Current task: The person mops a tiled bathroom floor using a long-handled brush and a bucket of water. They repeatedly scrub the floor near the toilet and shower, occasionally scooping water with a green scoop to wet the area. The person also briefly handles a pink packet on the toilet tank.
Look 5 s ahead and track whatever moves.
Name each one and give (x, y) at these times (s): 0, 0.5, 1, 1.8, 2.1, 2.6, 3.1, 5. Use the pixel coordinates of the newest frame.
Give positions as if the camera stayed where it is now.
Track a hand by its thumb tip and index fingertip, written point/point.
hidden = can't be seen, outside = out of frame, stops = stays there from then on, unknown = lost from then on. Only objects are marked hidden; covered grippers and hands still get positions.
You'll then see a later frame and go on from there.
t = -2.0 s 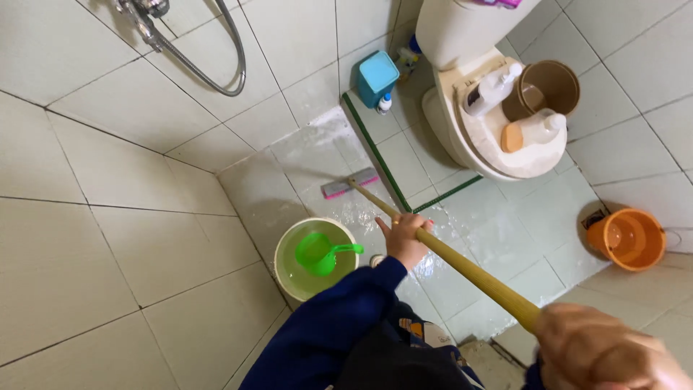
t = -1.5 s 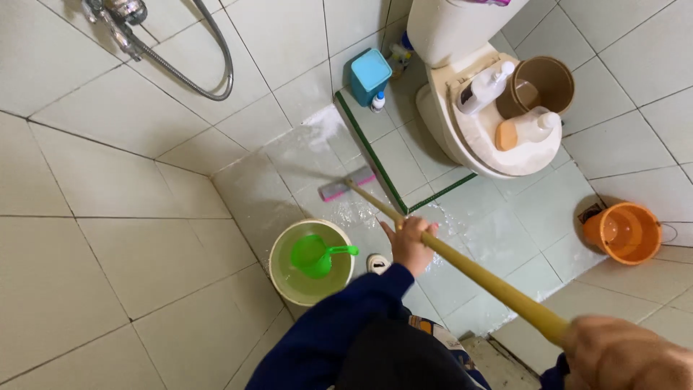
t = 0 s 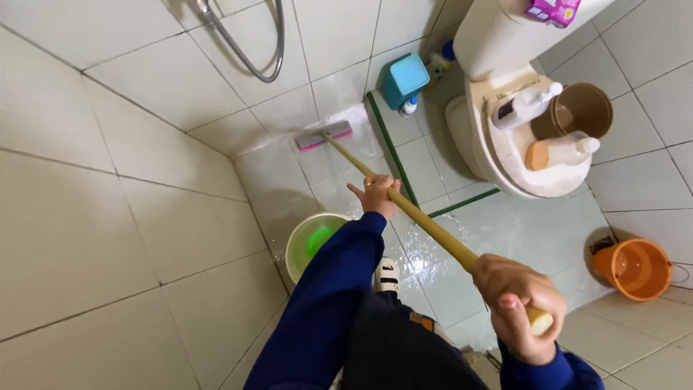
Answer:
long-handled floor brush: (366, 172) (333, 198) (301, 218) (295, 230) (295, 246) (283, 257) (286, 254) (339, 248)
left hand: (402, 186)/(395, 196) (376, 211)/(371, 214) (349, 212)/(346, 221) (355, 219)/(356, 221) (358, 229)/(350, 246) (351, 242)/(341, 259) (350, 237)/(344, 252) (401, 242)/(391, 257)
right hand: (516, 304)/(508, 321) (470, 340)/(469, 347) (442, 347)/(445, 360) (500, 312)/(497, 323) (438, 375)/(445, 375) outside outside/(427, 389) outside

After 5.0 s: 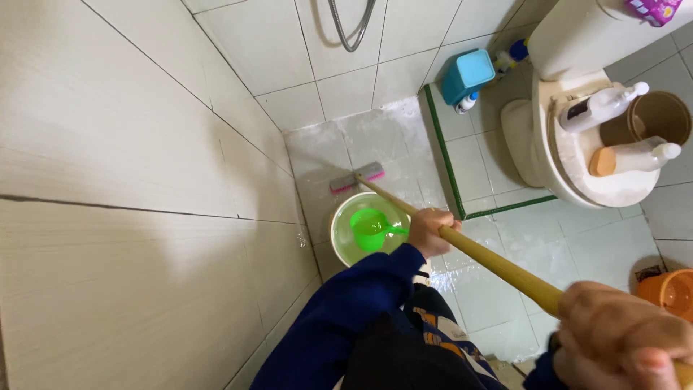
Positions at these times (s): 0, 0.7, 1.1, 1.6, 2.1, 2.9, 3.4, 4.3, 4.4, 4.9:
long-handled floor brush: (405, 207) (407, 195) (418, 206) (433, 212) (407, 186) (413, 202) (410, 200) (371, 201) (386, 224) (367, 196)
left hand: (453, 220)/(443, 232) (441, 209)/(430, 221) (455, 223)/(444, 235) (474, 230)/(466, 239) (434, 208)/(425, 218) (452, 215)/(440, 231) (446, 211)/(443, 219) (413, 212)/(408, 224) (429, 224)/(426, 236) (406, 211)/(399, 221)
right hand: (638, 347)/(620, 357) (584, 319)/(579, 335) (612, 359)/(621, 372) (649, 341)/(674, 363) (544, 325)/(544, 343) (661, 345)/(644, 360) (614, 325)/(605, 345) (538, 332)/(542, 337) (573, 349)/(597, 349) (552, 333)/(542, 341)

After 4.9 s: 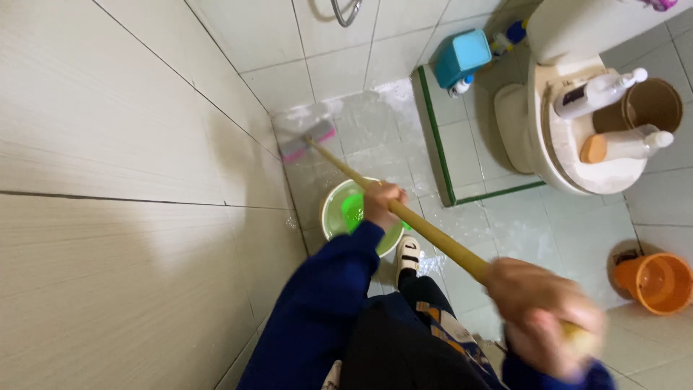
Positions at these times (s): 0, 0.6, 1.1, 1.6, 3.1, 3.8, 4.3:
long-handled floor brush: (362, 181) (379, 183) (436, 201) (437, 185) (546, 224) (516, 185) (520, 220)
left hand: (401, 198)/(394, 208) (417, 203)/(409, 212) (482, 218)/(472, 228) (446, 211)/(439, 216) (543, 262)/(523, 267) (496, 212)/(487, 222) (516, 256)/(500, 263)
right hand: (546, 328)/(535, 336) (536, 319)/(527, 332) (689, 346)/outside (556, 340)/(547, 361) outside outside outside

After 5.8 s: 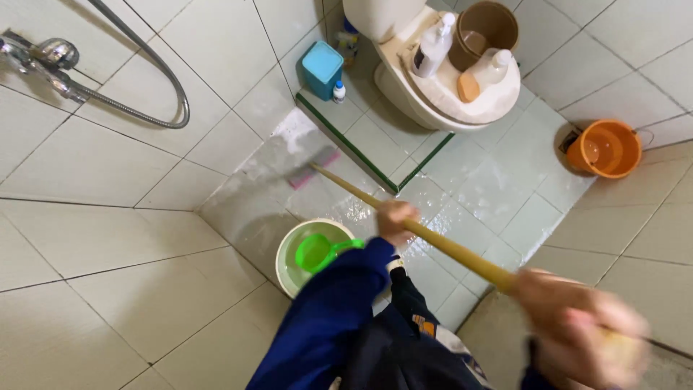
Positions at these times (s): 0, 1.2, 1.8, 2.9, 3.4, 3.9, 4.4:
long-handled floor brush: (374, 203) (344, 160) (343, 187) (233, 234) (281, 200) (262, 217) (240, 228)
left hand: (414, 210)/(408, 224) (390, 169)/(388, 178) (389, 181)/(389, 194) (294, 226)/(289, 235) (335, 199)/(330, 207) (315, 203)/(313, 216) (295, 215)/(291, 224)
right hand: (561, 324)/(553, 332) (529, 255)/(543, 268) (524, 248)/(523, 268) (309, 328)/(320, 339) (348, 320)/(360, 329) (367, 285)/(376, 298) (324, 312)/(337, 319)

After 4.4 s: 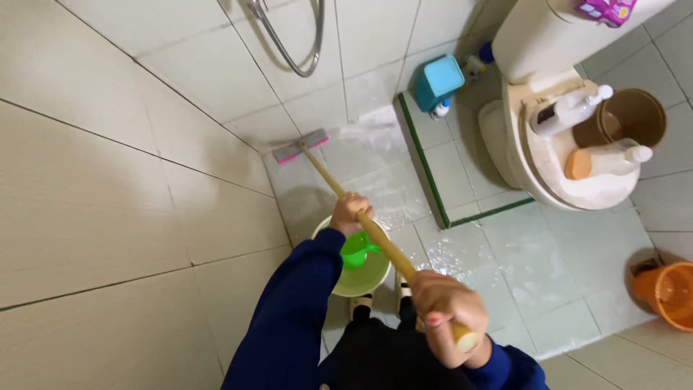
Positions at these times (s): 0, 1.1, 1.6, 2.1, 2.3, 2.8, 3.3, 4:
long-handled floor brush: (338, 190) (323, 225) (361, 235) (412, 248) (420, 243) (380, 210) (282, 246) (271, 239)
left hand: (370, 202)/(363, 209) (371, 231)/(365, 237) (415, 240)/(406, 251) (459, 260)/(455, 266) (459, 263)/(448, 268) (386, 197)/(376, 204) (286, 258)/(281, 279) (273, 252)/(275, 273)
right hand: (428, 308)/(433, 320) (437, 356)/(445, 369) (549, 386)/outside outside outside (471, 304)/(502, 202) (387, 269)/(394, 263) (379, 260)/(392, 258)

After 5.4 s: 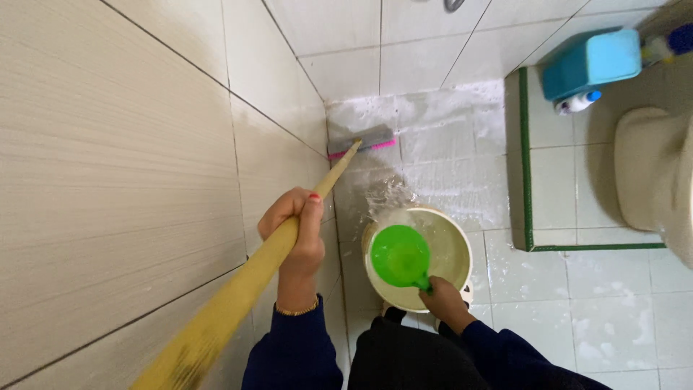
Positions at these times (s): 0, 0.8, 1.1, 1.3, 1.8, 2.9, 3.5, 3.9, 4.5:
long-handled floor brush: (322, 190) (308, 219) (326, 229) (336, 242) (358, 259) (363, 270) (360, 274) (359, 275) (345, 285)
green water scoop: (401, 257) (365, 233) (438, 252) (503, 305) (489, 246) (539, 333) outside (546, 344) (441, 312)
left hand: (315, 200)/(309, 226) (339, 192)/(326, 220) (353, 209)/(340, 232) (363, 222)/(351, 244) (381, 240)/(369, 257) (388, 251)/(371, 268) (383, 257)/(369, 272) (383, 260)/(369, 276) (370, 265)/(358, 279)
right hand: (422, 292)/(429, 289) (379, 245)/(385, 251) (444, 276)/(447, 280) (493, 326)/(494, 326) (459, 266)/(459, 259) (531, 313)/(538, 300) (636, 260)/(643, 263) (515, 360)/(513, 343) (434, 373)/(434, 344)

